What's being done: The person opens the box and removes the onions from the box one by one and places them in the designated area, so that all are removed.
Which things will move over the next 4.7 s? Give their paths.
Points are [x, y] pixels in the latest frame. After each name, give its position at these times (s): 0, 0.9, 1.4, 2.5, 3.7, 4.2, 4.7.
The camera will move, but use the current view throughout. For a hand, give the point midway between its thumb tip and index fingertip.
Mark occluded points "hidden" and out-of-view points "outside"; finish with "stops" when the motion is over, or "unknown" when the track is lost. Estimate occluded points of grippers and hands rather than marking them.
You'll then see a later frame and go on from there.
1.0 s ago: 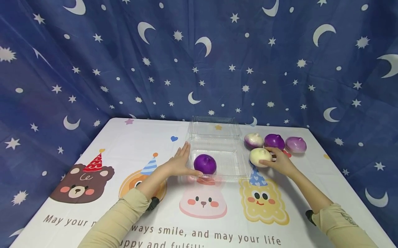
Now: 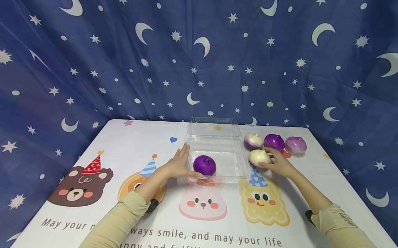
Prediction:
right hand: [260, 156] [259, 151] [247, 154] [218, 156] [206, 162] [204, 164] [203, 166]

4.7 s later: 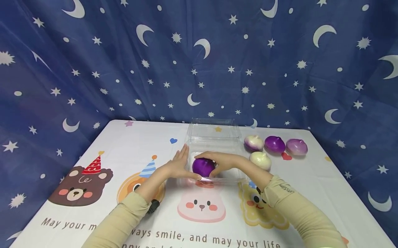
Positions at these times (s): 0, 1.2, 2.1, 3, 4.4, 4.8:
dark purple onion: [203, 167] [209, 160] [220, 161] [231, 161] [266, 159] [275, 157]
right hand: [202, 167] [208, 159] [220, 160] [232, 161] [266, 159] [277, 157]

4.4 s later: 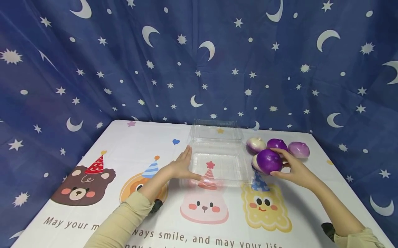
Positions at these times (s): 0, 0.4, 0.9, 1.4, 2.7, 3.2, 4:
dark purple onion: [269, 161] [279, 159] [283, 154] [285, 158] [285, 162] stops
right hand: [270, 162] [281, 159] [284, 155] [285, 157] [284, 162] stops

